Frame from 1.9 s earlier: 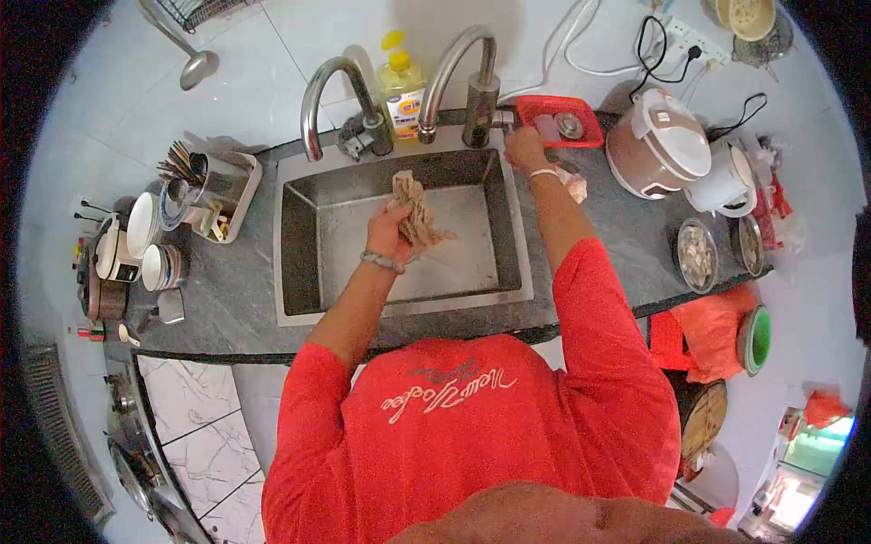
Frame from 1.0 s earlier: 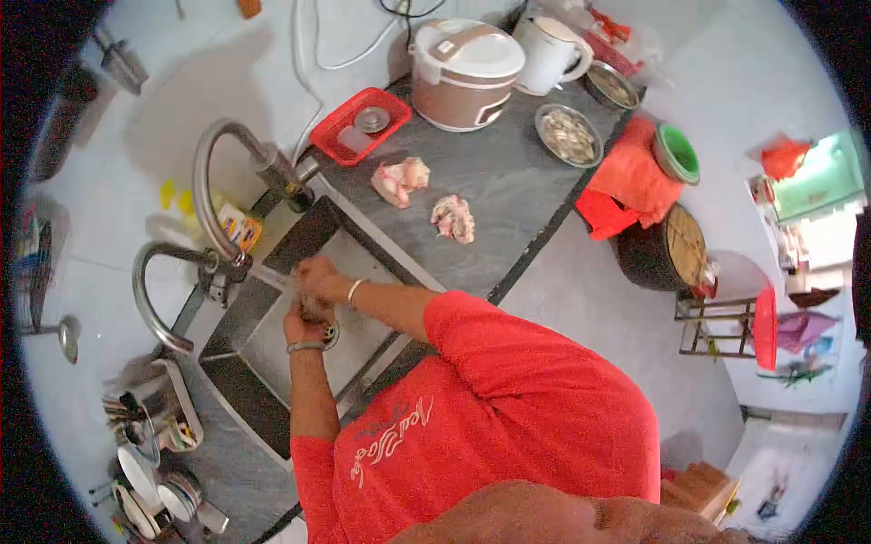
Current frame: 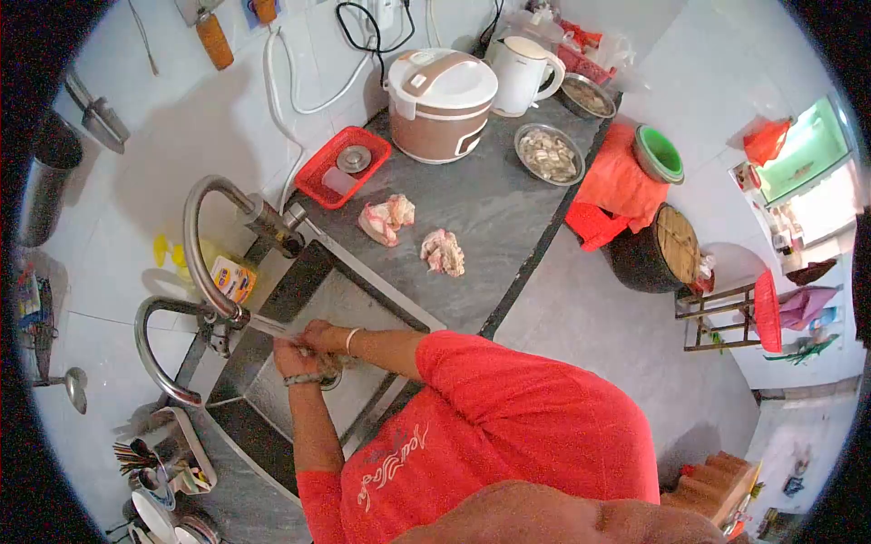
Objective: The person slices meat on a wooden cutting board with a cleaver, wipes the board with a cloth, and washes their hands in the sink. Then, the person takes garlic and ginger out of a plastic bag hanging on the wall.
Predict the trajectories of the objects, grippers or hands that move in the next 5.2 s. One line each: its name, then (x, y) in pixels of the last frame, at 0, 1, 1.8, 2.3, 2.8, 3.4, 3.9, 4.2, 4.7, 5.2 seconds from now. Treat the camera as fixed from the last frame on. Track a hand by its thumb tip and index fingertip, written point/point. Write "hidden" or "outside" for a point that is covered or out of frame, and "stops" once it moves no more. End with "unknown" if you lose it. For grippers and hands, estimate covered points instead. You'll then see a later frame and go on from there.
beige dishcloth: (318, 358) (298, 350) (312, 347) (318, 335) (303, 344) (304, 353) (323, 396) (327, 404) (317, 382) (325, 378)
left hand: (288, 332)/(293, 326) (274, 338)/(282, 334) (291, 338)/(303, 328) (303, 328)/(307, 326) (272, 337)/(290, 326) (298, 335)/(292, 325) (291, 379)/(297, 324) (300, 361)/(295, 329) (300, 348)/(299, 330) (311, 360)/(306, 355)
right hand: (307, 349)/(305, 342) (304, 358)/(304, 352) (296, 332)/(299, 333) (320, 231)/(318, 236) (300, 230)/(296, 245) (306, 329)/(293, 350) (301, 377)/(299, 393) (299, 388)/(306, 406) (304, 396)/(324, 405) (344, 399)/(347, 394)

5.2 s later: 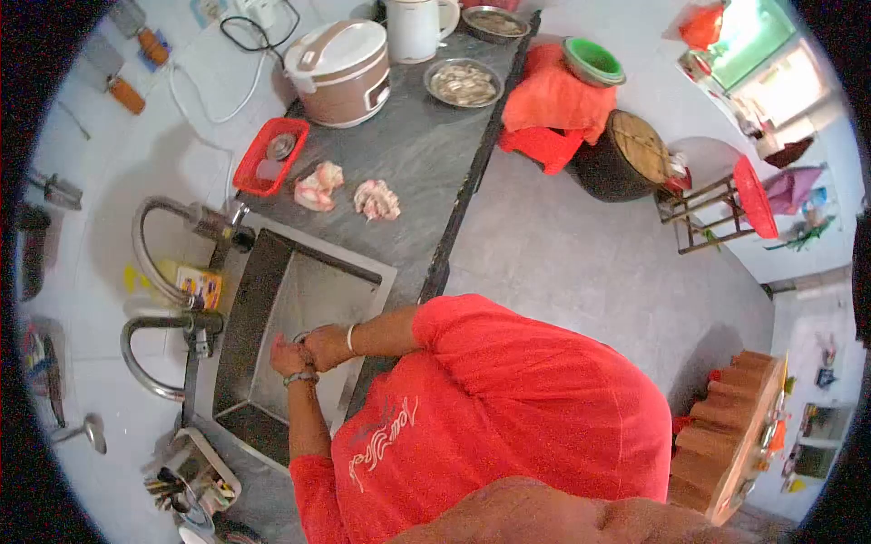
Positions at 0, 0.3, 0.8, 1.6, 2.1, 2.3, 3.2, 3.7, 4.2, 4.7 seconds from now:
beige dishcloth: (302, 354) (318, 362) (309, 307) (408, 191) hidden hidden hidden hidden hidden hidden
left hand: (288, 341)/(284, 339) (312, 355)/(303, 357) (302, 293)/(297, 288) (432, 199)/(422, 177) (567, 197)/(563, 193) (586, 201)/(583, 201) (628, 193)/(619, 192) (663, 173)/(657, 172) (673, 186)/(666, 186) (677, 160)/(673, 161)
right hand: (320, 367)/(322, 361) (337, 377)/(335, 367) (368, 335)/(351, 319) (626, 347)/(625, 346) (650, 306)/(647, 309) (641, 323)/(638, 327) (689, 283)/(687, 286) (708, 270)/(707, 270) unknown

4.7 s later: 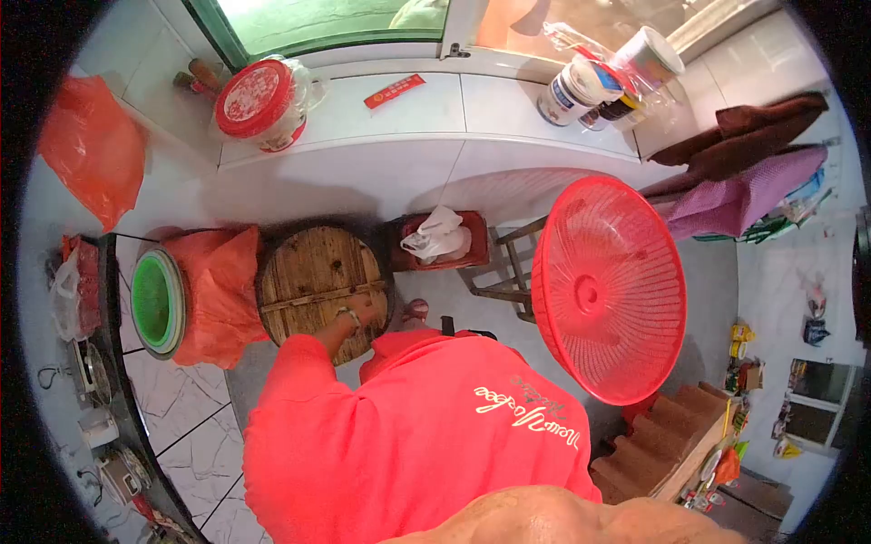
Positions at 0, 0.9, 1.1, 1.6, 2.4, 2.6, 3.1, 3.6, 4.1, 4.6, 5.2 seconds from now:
left hand: (373, 308)/(371, 305) (362, 127)/(367, 115) (361, 128)/(368, 115) (361, 126)/(369, 120) (381, 126)/(377, 130) (421, 173)/(417, 176) (451, 315)/(454, 303) (497, 382)/(494, 375) (504, 366)/(500, 362) (556, 373)/(552, 368) (608, 368)/(605, 362)

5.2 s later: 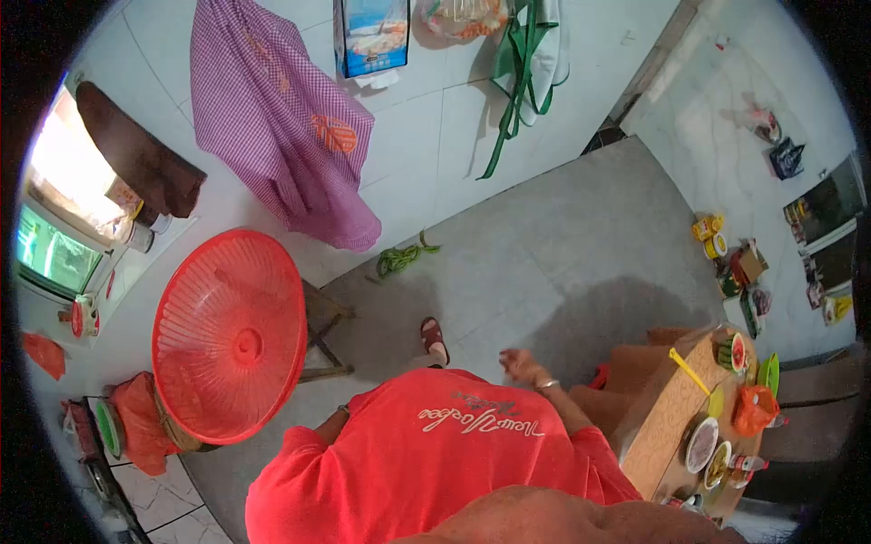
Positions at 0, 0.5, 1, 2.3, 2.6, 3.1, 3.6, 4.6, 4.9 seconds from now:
clear plastic bag of ginger and garlic: (463, 16) (463, 16) (463, 16) outside (448, 14) (426, 53) (447, 31) (443, 36) (435, 34)
left hand: (366, 404)/(367, 398) (385, 318)/(387, 312) (388, 270)/(387, 266) (444, 12)/(453, 12) (435, 22)/(445, 21) (416, 54)/(423, 54) (456, 11)/outside (441, 28)/(445, 17) (453, 12)/outside
right hand: (499, 362)/(500, 355) (500, 76)/(497, 69) outside outside outside (490, 53)/(463, 41) outside outside outside

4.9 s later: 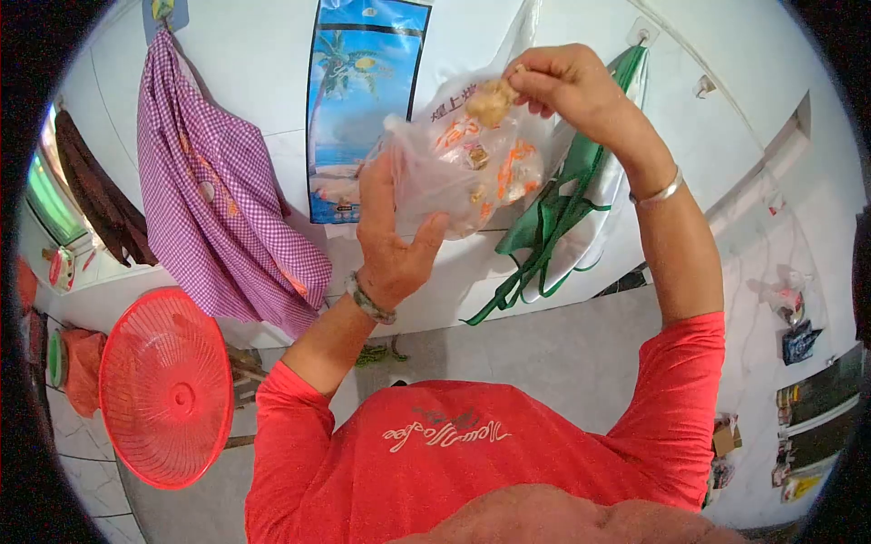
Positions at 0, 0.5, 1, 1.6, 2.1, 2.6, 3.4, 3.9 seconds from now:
clear plastic bag of ginger and garlic: (441, 180) (454, 175) (473, 192) (457, 190) (460, 188) (492, 201) (495, 197) (482, 187)
piece of ginger: (490, 102) (464, 215) (419, 206) (383, 211) (361, 220) hidden hidden hidden
left hand: (434, 207)/(406, 157) (457, 227)/(453, 192) (428, 219)/(421, 189) (394, 207)/(385, 187) (385, 212)/(385, 198) (454, 208)/(474, 204) (460, 184)/(478, 172) (473, 122)/(474, 124)
right hand: (516, 75)/(512, 86) (502, 125)/(497, 120) (512, 148)/(508, 139) (502, 160)/(506, 145) (508, 167)/(502, 150) (543, 195)/(528, 187) (547, 199)/(533, 192) (552, 188)/(540, 178)

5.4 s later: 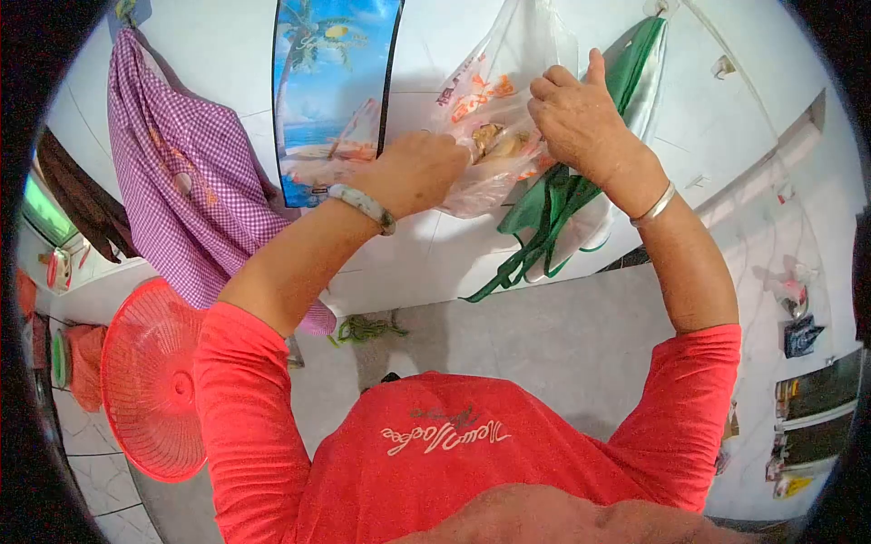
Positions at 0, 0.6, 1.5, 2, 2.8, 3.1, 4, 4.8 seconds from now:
clear plastic bag of ginger and garlic: (490, 163) (456, 177) (453, 169) (469, 146) (475, 137) (467, 130) (469, 114) (471, 115)
piece of ginger: hidden hidden hidden hidden (458, 260) (463, 215) (468, 182) (473, 182)
left hand: (442, 171)/(451, 157) (419, 196)/(426, 190) (433, 118)/(426, 115) (425, 59)/(426, 62) (465, 230)/(461, 214) (461, 177)/(465, 173) (463, 143)/(469, 138) (468, 147)/(470, 143)
right hand: (554, 121)/(550, 115) (475, 154)/(460, 146) (528, 172)/(518, 153) (554, 109)/(558, 110) (545, 92)/(548, 95) (547, 72)/(536, 75) (517, 92)/(487, 94) (514, 105)/(490, 111)

